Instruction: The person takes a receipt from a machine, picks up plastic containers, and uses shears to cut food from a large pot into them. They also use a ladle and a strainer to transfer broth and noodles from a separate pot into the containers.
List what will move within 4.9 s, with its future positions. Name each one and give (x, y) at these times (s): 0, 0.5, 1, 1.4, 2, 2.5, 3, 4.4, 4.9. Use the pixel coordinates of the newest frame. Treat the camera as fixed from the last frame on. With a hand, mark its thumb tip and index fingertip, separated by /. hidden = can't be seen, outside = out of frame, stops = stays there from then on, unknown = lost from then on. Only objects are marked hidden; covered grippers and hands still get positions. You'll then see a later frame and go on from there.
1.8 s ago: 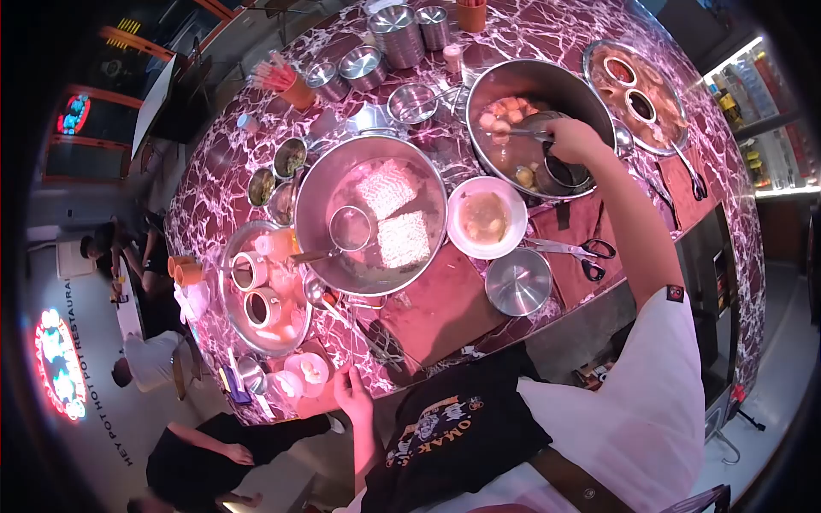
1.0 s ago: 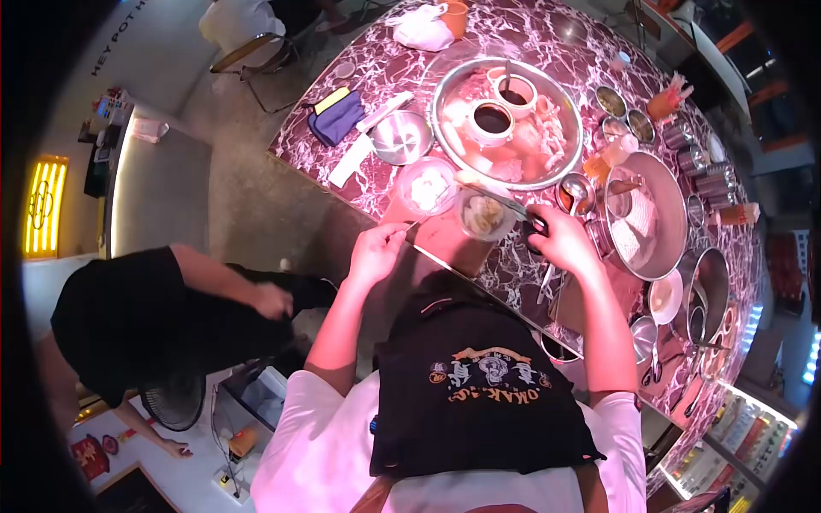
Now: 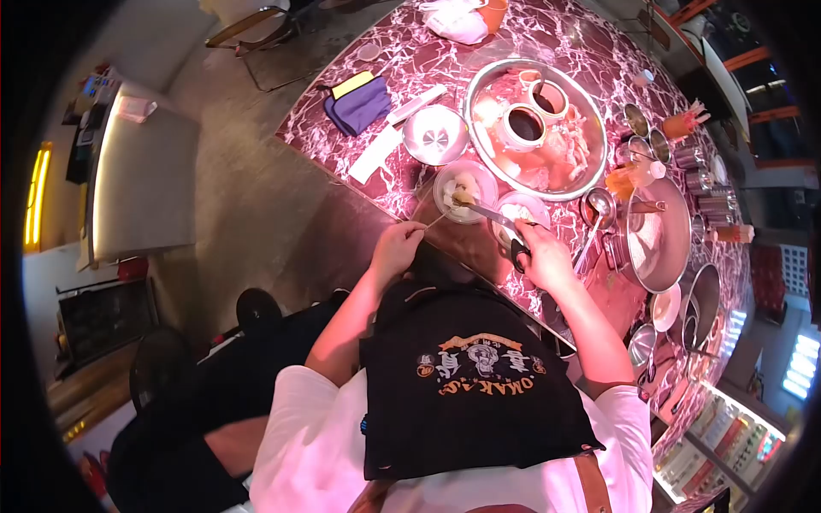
black-handled kitchen shears: (504, 224) (494, 225) (497, 223) (559, 207) (576, 181) (585, 171) (556, 96) (535, 188) (508, 223)
thin metal fork: (437, 219) (424, 201) (397, 193) (424, 177) (478, 122) (508, 93) (507, 93) (436, 164) (431, 194)
left hand: (421, 231)/(424, 226) (409, 209)/(411, 204) (384, 188)/(389, 186) (408, 180)/(410, 178) (500, 75)/(496, 75) (500, 98)/(505, 96) (492, 92)/(498, 91) (413, 166)/(421, 167) (408, 201)/(417, 202)
right hand: (525, 259)/(523, 223) (503, 261)/(513, 225) (512, 251)/(510, 231) (567, 242)/(577, 218) (578, 215)/(588, 195) (587, 204)/(597, 184) (565, 115)/(569, 106) (546, 229)/(552, 192) (520, 259)/(531, 231)

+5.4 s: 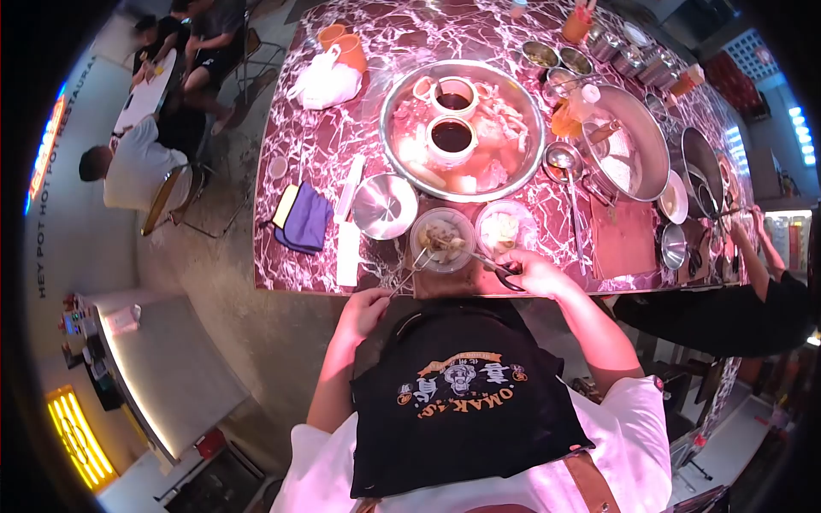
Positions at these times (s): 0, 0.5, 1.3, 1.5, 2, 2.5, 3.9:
black-handled kitchen shears: (489, 263) (548, 199) (509, 101) (514, 95) (489, 84) (541, 113) (484, 263)
thin metal fork: (410, 273) (409, 245) (401, 234) (415, 222) (429, 197) (452, 149) (415, 262)
left hand: (387, 297)/(393, 292) (400, 261)/(406, 257) (390, 250)/(395, 245) (402, 241)/(405, 235) (417, 215)/(419, 210) (430, 180)/(433, 178) (405, 277)/(410, 273)
right hand: (504, 279)/(496, 268) (568, 225)/(563, 205) (522, 107)/(522, 108) (530, 102)/(527, 101) (498, 89)/(499, 86) (558, 133)/(553, 118) (515, 283)/(496, 256)

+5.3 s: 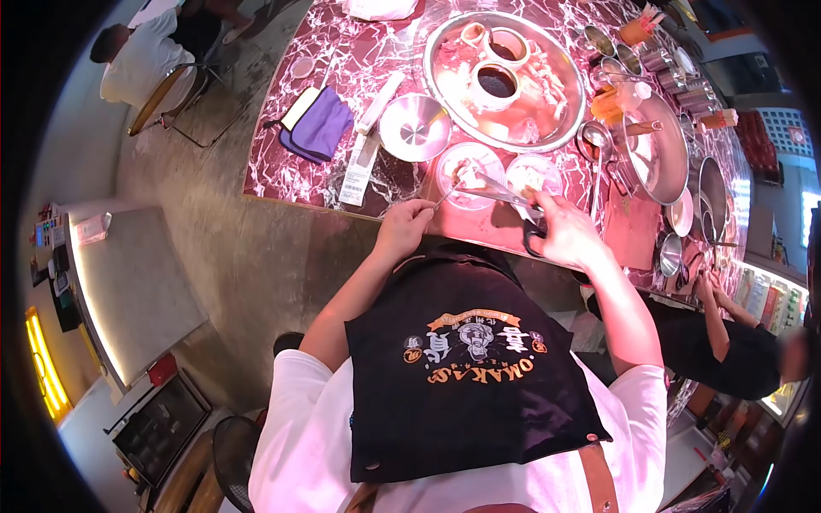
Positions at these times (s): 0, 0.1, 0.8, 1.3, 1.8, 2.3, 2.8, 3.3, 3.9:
black-handled kitchen shears: (517, 201) (510, 202) (525, 201) (585, 103) (554, 56) (532, 34) (549, 42) (558, 54) (560, 53)
thin metal fork: (445, 196) (446, 196) (439, 199) (468, 139) (464, 119) (462, 121) (479, 49) (508, 26) (511, 31)
left hand: (430, 210)/(434, 209) (430, 211)/(434, 211) (416, 216)/(417, 215) (452, 153)/(453, 152) (457, 128)/(457, 127) (451, 131)/(451, 129) (465, 56)/(464, 55) (496, 24)/(491, 24) (504, 33)/(499, 35)
right hand: (539, 237)/(538, 200) (535, 232)/(527, 201) (546, 236)/(544, 206) (588, 124)/(593, 114) (561, 69)/(559, 67) (546, 40)/(538, 38) (562, 55)/(555, 46) (570, 69)/(565, 57) (571, 74)/(569, 58)

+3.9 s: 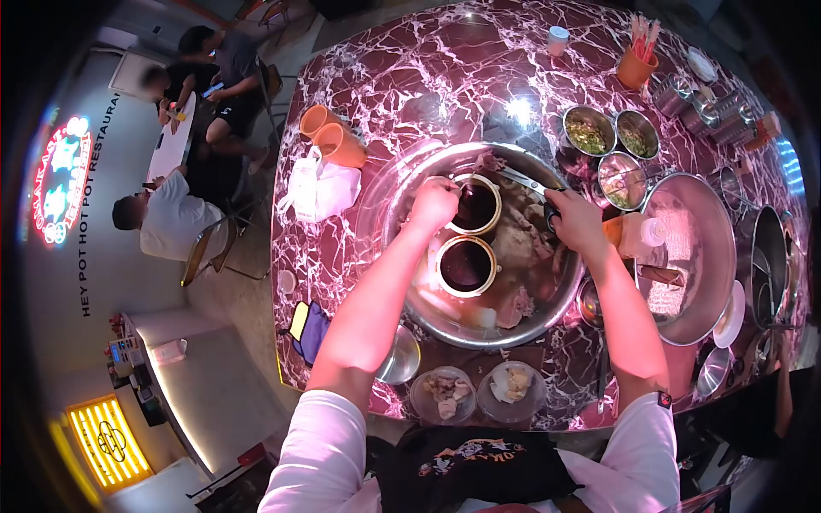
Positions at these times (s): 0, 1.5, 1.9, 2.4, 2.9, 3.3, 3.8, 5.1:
black-handled kitchen shears: (536, 189) (531, 446) (499, 460) (469, 439) (470, 435) (477, 424) (571, 359) (576, 382)
thin metal fork: (467, 180) (450, 431) (412, 424) (382, 427) (394, 429) (395, 422) (438, 382) (427, 377)
left hand: (458, 190)/(456, 192) (432, 446)/(438, 436) (404, 438)/(411, 433) (376, 442)/(382, 437) (385, 439)/(389, 433) (387, 436)/(391, 430) (413, 402)/(417, 394) (407, 398)/(412, 388)
right hand: (556, 218)/(549, 192) (549, 477)/(542, 462) (517, 492)/(515, 469) (479, 452)/(475, 435) (494, 464)/(491, 437) (498, 447)/(492, 424) (586, 391)/(593, 362) (589, 409)/(579, 383)

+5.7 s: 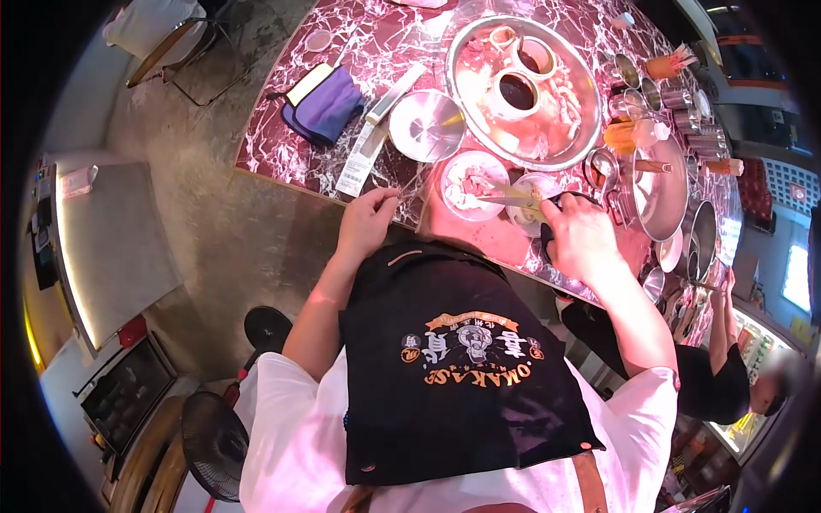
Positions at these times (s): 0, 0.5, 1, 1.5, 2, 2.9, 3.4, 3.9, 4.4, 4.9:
black-handled kitchen shears: (529, 203) (578, 207) (597, 107) (579, 88) (596, 115) (568, 84) (575, 82) (608, 116) (584, 119) (592, 103)
thin metal fork: (410, 186) (437, 167) (509, 135) (479, 141) (488, 144) (472, 144) (476, 145) (487, 141) (479, 147) (473, 151)
left hand: (395, 200)/(396, 196) (419, 183)/(421, 180) (487, 151)/(488, 148) (464, 156)/(465, 155) (474, 155)/(475, 153) (456, 159)/(458, 157) (461, 158)/(463, 155) (476, 154)/(474, 151) (463, 164)/(465, 160) (458, 168)/(460, 166)
right hand: (560, 233)/(554, 212) (594, 242)/(592, 212) (604, 125)/(601, 122) (586, 104)/(584, 96) (595, 119)/(591, 118) (567, 96)/(567, 94) (574, 95)/(576, 89) (611, 137)/(612, 129) (593, 126)/(595, 123) (590, 119)/(596, 109)

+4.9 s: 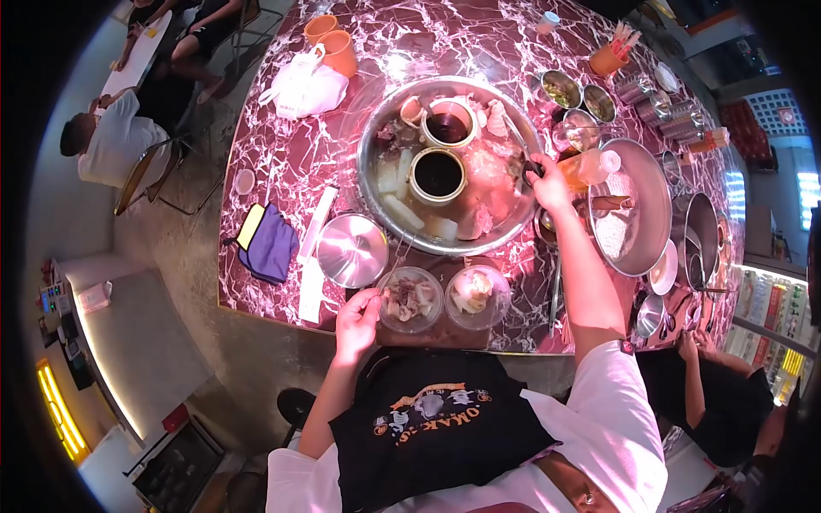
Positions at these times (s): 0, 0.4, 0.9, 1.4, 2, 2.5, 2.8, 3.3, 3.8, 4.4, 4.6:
black-handled kitchen shears: (525, 151) (544, 205) (546, 193) (532, 173) (569, 191) (533, 167) (507, 163) (556, 185) (574, 182) (500, 150) (500, 149)
thin metal fork: (391, 273) (399, 270) (390, 280) (398, 275) (429, 245) (431, 257) (420, 266) (416, 259) (418, 266) stops
left hand: (378, 298)/(382, 293) (384, 297)/(385, 290) (374, 305)/(379, 298) (381, 302)/(385, 294) (403, 274)/(404, 266) (412, 281)/(416, 274) (402, 290)/(407, 283) (393, 290)/(396, 280) (399, 288)/(403, 281) (406, 290)/(411, 283) (401, 293)/(404, 286)
right hand: (527, 172)/(532, 156) (545, 224)/(549, 206) (550, 222)/(560, 204) (537, 187)/(537, 172) (571, 212)/(570, 193) (531, 178)/(538, 165) (508, 176)/(514, 170) (557, 206)/(557, 184) (573, 208)/(576, 184) (505, 168)/(505, 160) (505, 165)/(506, 157)

